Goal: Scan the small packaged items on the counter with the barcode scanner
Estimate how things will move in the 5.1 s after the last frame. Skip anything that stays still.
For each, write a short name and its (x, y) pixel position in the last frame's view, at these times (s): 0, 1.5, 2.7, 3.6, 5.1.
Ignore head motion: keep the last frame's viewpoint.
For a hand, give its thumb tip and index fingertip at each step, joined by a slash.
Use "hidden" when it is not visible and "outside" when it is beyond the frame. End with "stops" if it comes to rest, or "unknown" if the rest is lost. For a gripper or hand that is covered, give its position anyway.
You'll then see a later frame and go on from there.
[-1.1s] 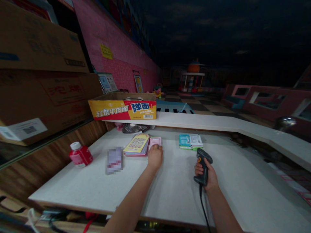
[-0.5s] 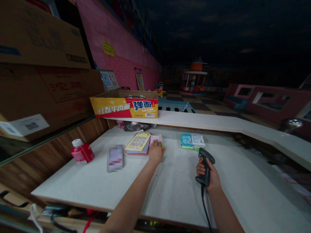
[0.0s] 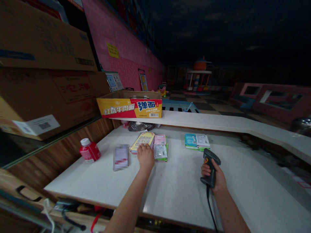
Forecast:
black barcode scanner: (210, 167) (214, 164) (213, 166) (217, 183) (212, 168)
silver-white packet: (203, 140) (203, 140) (187, 147) (186, 153) (160, 146)
left hand: (152, 150)/(146, 144) (195, 138)/(193, 137) (182, 148)/(183, 149) (178, 150)/(181, 152) (155, 145)/(155, 145)
right hand: (210, 160)/(207, 161) (215, 156)/(211, 158) (213, 157)/(209, 159) (207, 181)/(212, 184) (212, 160)/(208, 161)

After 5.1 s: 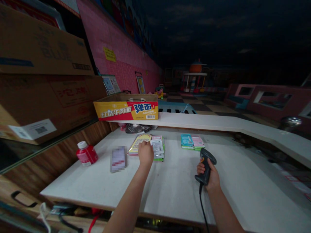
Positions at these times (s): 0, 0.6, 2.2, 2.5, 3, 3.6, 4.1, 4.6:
blue packet: (187, 140) (187, 140) (180, 146) (180, 145) (180, 144) (179, 145) (181, 147) hidden
left hand: (152, 146)/(152, 146) (162, 159)/(163, 152) (178, 150)/(174, 148) (178, 150)/(176, 147) (177, 149)/(176, 147) (178, 149)/(176, 148) (180, 152)/(178, 151) unknown
right hand: (206, 159)/(203, 160) (206, 159)/(203, 160) (206, 156)/(203, 158) (201, 156)/(199, 160) (197, 162)/(198, 168) (198, 156)/(195, 160) (204, 158)/(201, 160) (204, 159)/(201, 160)

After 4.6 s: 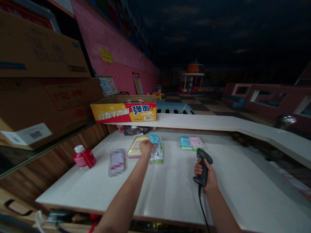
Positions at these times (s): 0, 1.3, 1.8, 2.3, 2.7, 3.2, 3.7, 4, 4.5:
black barcode scanner: (203, 166) (203, 166) (203, 164) (204, 165) (204, 168) (202, 177) (203, 178) (201, 167) (203, 167)
blue packet: (185, 141) (185, 141) (185, 140) (182, 146) (179, 147) (177, 146) (178, 147) (178, 149) (181, 150)
right hand: (203, 159)/(200, 161) (203, 158)/(200, 160) (203, 156)/(200, 159) (204, 157)/(201, 159) (203, 161)/(201, 162) (195, 166)/(195, 171) (197, 167)/(196, 173) (199, 157)/(197, 160) (203, 162)/(201, 161)

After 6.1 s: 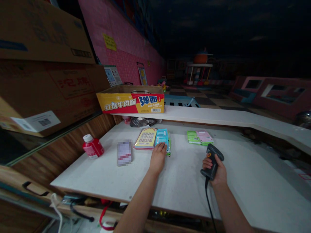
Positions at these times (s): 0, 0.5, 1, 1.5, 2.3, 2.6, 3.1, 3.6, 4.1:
black barcode scanner: (212, 162) (213, 160) (217, 160) (218, 160) (212, 161) (213, 171) (216, 175) (216, 163) (214, 162)
pink packet: (204, 137) (204, 137) (204, 137) (202, 132) (185, 142) (185, 142) (184, 143) (185, 144) (167, 129)
left hand: (164, 152)/(167, 146) (181, 149)/(183, 145) (202, 133)/(196, 131) (204, 136)/(196, 132) (183, 146)/(182, 146) (182, 147)/(182, 147) (182, 147)/(182, 147) (182, 148)/(183, 148) (164, 135)/(164, 133)
right hand: (213, 156)/(210, 155) (214, 153)/(211, 154) (222, 153)/(215, 154) (222, 153)/(215, 154) (212, 152)/(208, 155) (206, 161)/(204, 164) (209, 165)/(209, 171) (217, 155)/(213, 156) (215, 155)/(211, 156)

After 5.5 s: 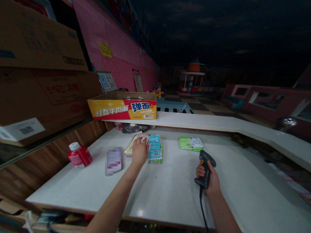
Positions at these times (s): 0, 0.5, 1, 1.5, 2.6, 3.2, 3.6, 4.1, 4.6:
green packet: (184, 142) (184, 142) (182, 145) (180, 149) (179, 149) (176, 143) (151, 138) stops
left hand: (148, 143)/(147, 139) (178, 147)/(180, 145) unknown

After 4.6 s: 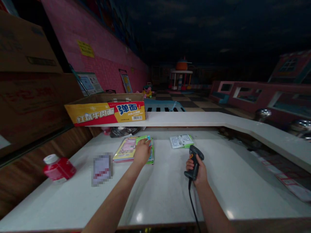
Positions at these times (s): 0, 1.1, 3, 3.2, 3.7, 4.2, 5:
black barcode scanner: (194, 162) (195, 160) (197, 166) (195, 165) (198, 166) stops
silver-white packet: (186, 139) (184, 137) (172, 152) (173, 154) (175, 156) (128, 147) (128, 147)
left hand: (150, 146)/(152, 142) (182, 142)/(179, 140) (164, 149)/(164, 152) (164, 150)/(164, 153) (166, 151)/(166, 155) (122, 150)/(120, 152) (132, 157)/(133, 152)
right hand: (195, 155)/(192, 157) (197, 153)/(193, 156) (189, 159)/(191, 163) (193, 156)/(191, 160) (199, 160)/(197, 160) stops

